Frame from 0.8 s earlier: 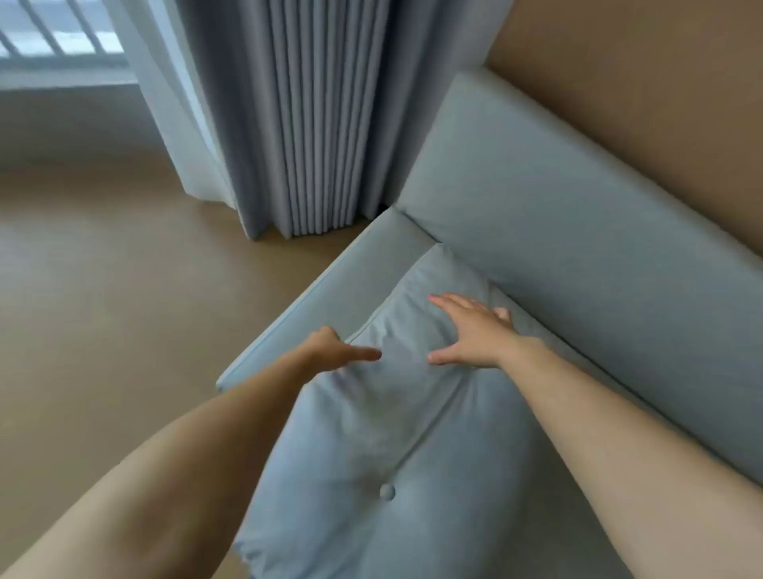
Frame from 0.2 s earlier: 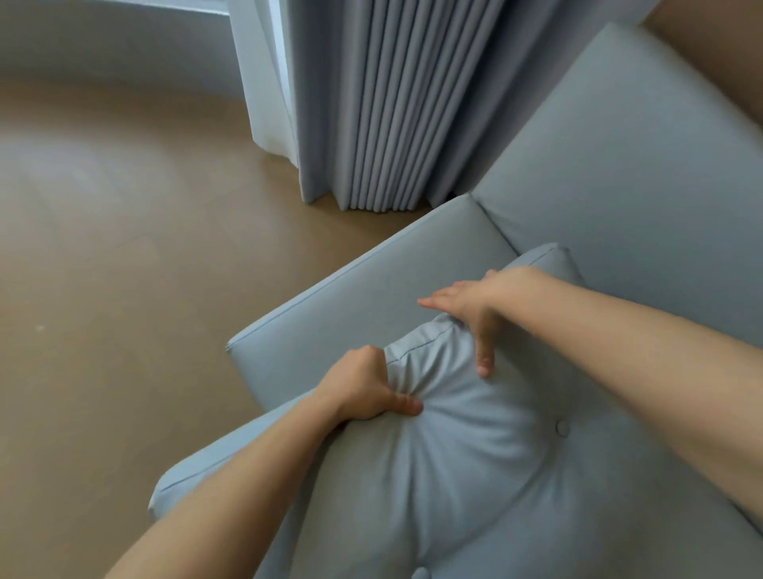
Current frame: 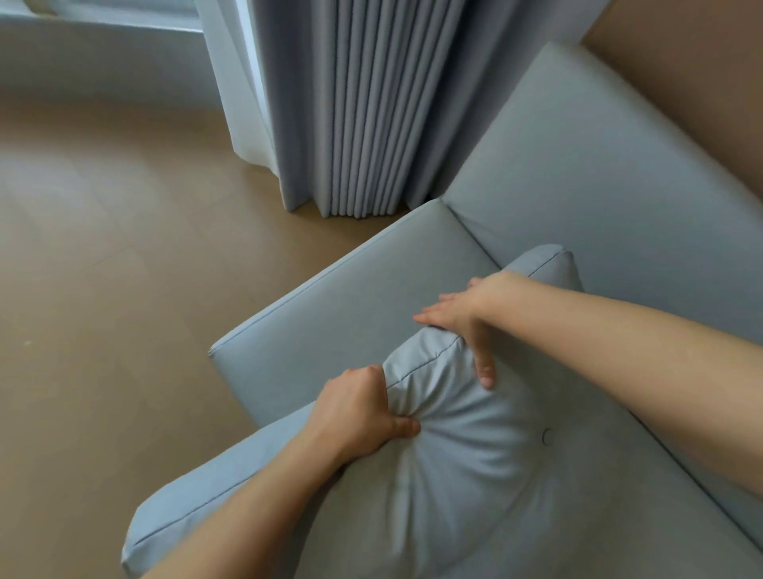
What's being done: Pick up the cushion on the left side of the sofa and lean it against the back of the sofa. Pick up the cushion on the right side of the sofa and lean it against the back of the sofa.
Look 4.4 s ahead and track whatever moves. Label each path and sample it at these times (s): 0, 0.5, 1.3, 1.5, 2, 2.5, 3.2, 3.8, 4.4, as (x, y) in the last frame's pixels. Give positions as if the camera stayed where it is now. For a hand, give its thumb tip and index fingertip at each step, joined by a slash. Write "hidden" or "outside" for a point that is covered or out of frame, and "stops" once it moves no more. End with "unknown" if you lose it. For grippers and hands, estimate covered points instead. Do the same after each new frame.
grey buttoned cushion: (453, 478) (520, 465) (587, 276) (573, 285) (558, 281) (534, 277) stops
left hand: (417, 426)/(381, 401) (570, 401)/(568, 377) (645, 213)/(702, 165) (625, 225)/(705, 166) (640, 255)/(709, 170) outside outside outside unknown
right hand: (489, 386)/(421, 319) (689, 435)/(688, 356) (713, 280)/outside (684, 288)/(751, 239) (704, 301)/outside outside outside outside unknown

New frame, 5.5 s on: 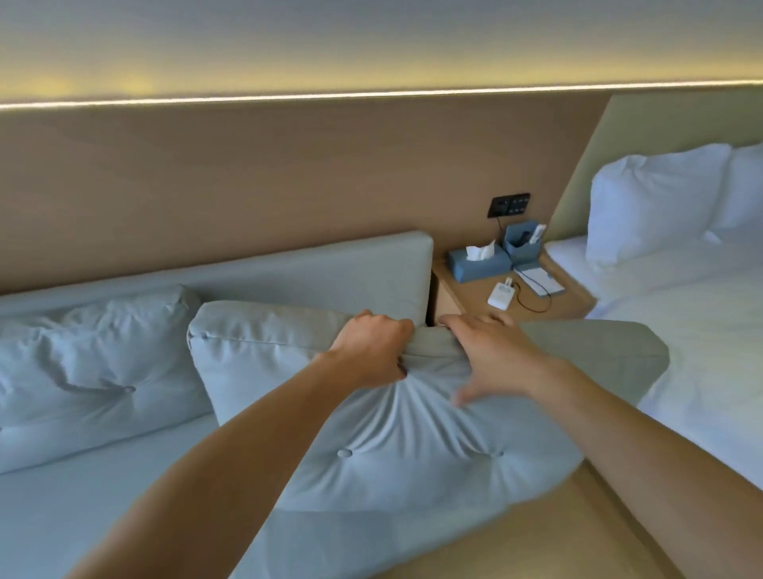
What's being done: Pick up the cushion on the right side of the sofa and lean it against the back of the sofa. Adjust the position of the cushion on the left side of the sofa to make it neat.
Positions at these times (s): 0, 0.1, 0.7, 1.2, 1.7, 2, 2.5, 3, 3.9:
grey buttoned cushion: (86, 380) (86, 380) (86, 380) (86, 380) (86, 380) (86, 380) (86, 380) (86, 380) (117, 386)
grey buttoned cushion: (417, 412) (401, 395) (356, 313) (351, 338) (348, 334) (345, 340) (335, 342) (355, 324) (355, 324)
left hand: (400, 363)/(396, 340) (384, 344)/(379, 324) (329, 269)/(320, 250) (331, 302)/(319, 264) (339, 300)/(319, 258) (359, 305)/(339, 257) (347, 303)/(334, 265) (282, 270)/(241, 251) outside
right hand: (452, 405)/(443, 326) (456, 387)/(440, 300) (376, 271)/(371, 242) (371, 295)/(362, 258) (391, 264)/(398, 238) (444, 248)/(450, 266) (429, 256)/(440, 266) (349, 242)/(361, 225) (23, 379)/(21, 315)

